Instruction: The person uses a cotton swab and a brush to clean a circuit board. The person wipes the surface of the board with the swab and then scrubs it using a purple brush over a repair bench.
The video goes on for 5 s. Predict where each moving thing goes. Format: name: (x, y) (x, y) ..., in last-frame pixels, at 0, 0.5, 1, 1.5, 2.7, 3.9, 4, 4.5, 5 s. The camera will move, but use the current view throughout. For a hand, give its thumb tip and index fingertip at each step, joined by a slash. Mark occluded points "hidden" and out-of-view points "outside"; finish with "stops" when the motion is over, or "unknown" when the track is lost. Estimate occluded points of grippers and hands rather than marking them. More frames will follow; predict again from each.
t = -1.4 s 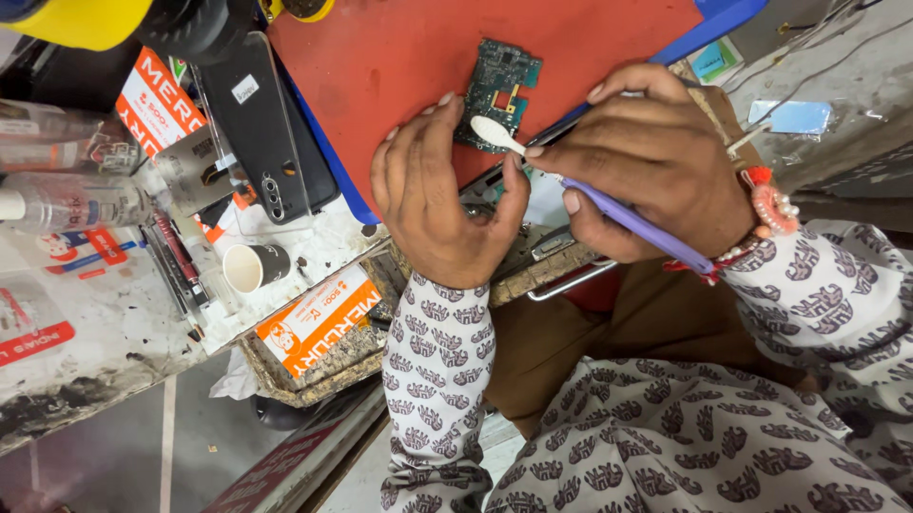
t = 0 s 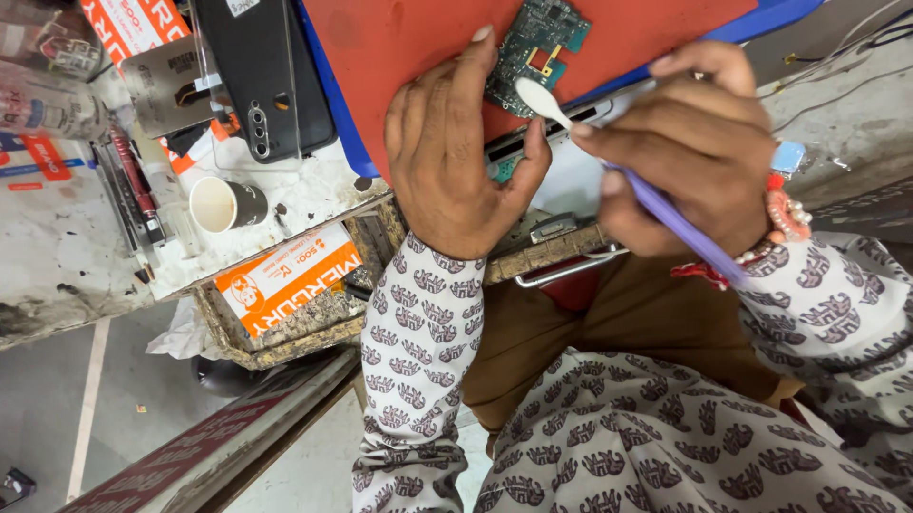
purple toothbrush with white head: (631, 180) (633, 173) (626, 164) (625, 160) (602, 162) (606, 164) (629, 159) (689, 154) (634, 148)
small green circuit board: (538, 56) (541, 52) (544, 52) (542, 47) (534, 46) (537, 48) (573, 39) (628, 23) (566, 43)
left hand: (535, 115)/(476, 41) (538, 119)/(462, 26) (541, 119)/(467, 29) (536, 118)/(465, 29) (531, 111)/(472, 31) (538, 110)/(483, 38) (567, 99)/(525, 22) (615, 92)/(601, 24) (561, 104)/(533, 36)
right hand: (608, 161)/(582, 131) (603, 149)/(577, 117) (603, 147)/(579, 123) (603, 148)/(576, 126) (596, 153)/(568, 126) (599, 153)/(577, 128) (624, 144)/(605, 120) (672, 134)/(650, 106) (624, 144)/(594, 111)

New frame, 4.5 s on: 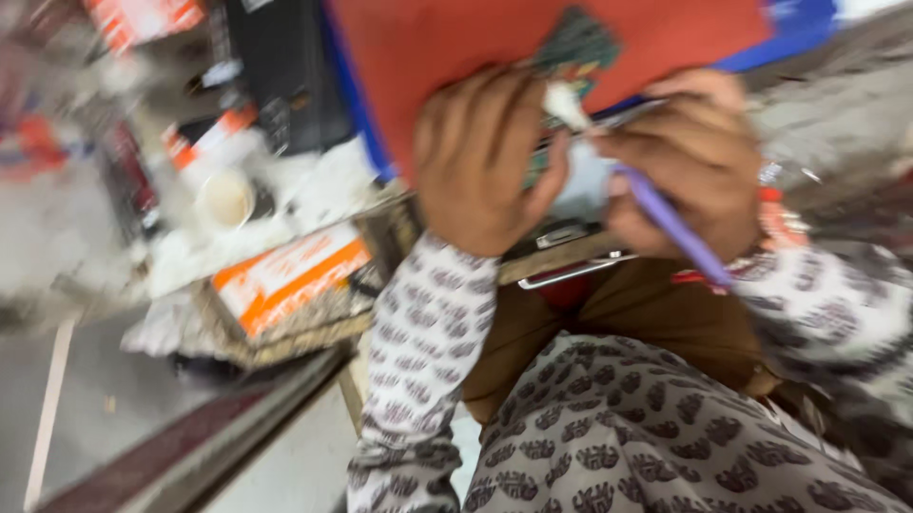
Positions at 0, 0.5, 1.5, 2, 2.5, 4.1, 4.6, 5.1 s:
purple toothbrush with white head: (633, 182) (581, 180) (596, 195) (580, 182) (580, 179) (723, 120) (750, 115) hidden
small green circuit board: (571, 60) (519, 75) (512, 75) (513, 79) (498, 95) (498, 116) stops
left hand: (562, 126)/(542, 67) (512, 137)/(478, 80) (510, 135)/(476, 80) (509, 133)/(460, 74) (505, 162)/(469, 115) (553, 301)/(538, 300) (573, 309)/(567, 269) (538, 279)/(499, 242)
right hand: (617, 164)/(595, 138) (573, 176)/(541, 146) (570, 178)/(546, 148) (551, 161)/(531, 137) (550, 169)/(533, 134) (643, 141)/(631, 135) (605, 117)/(597, 137) unknown

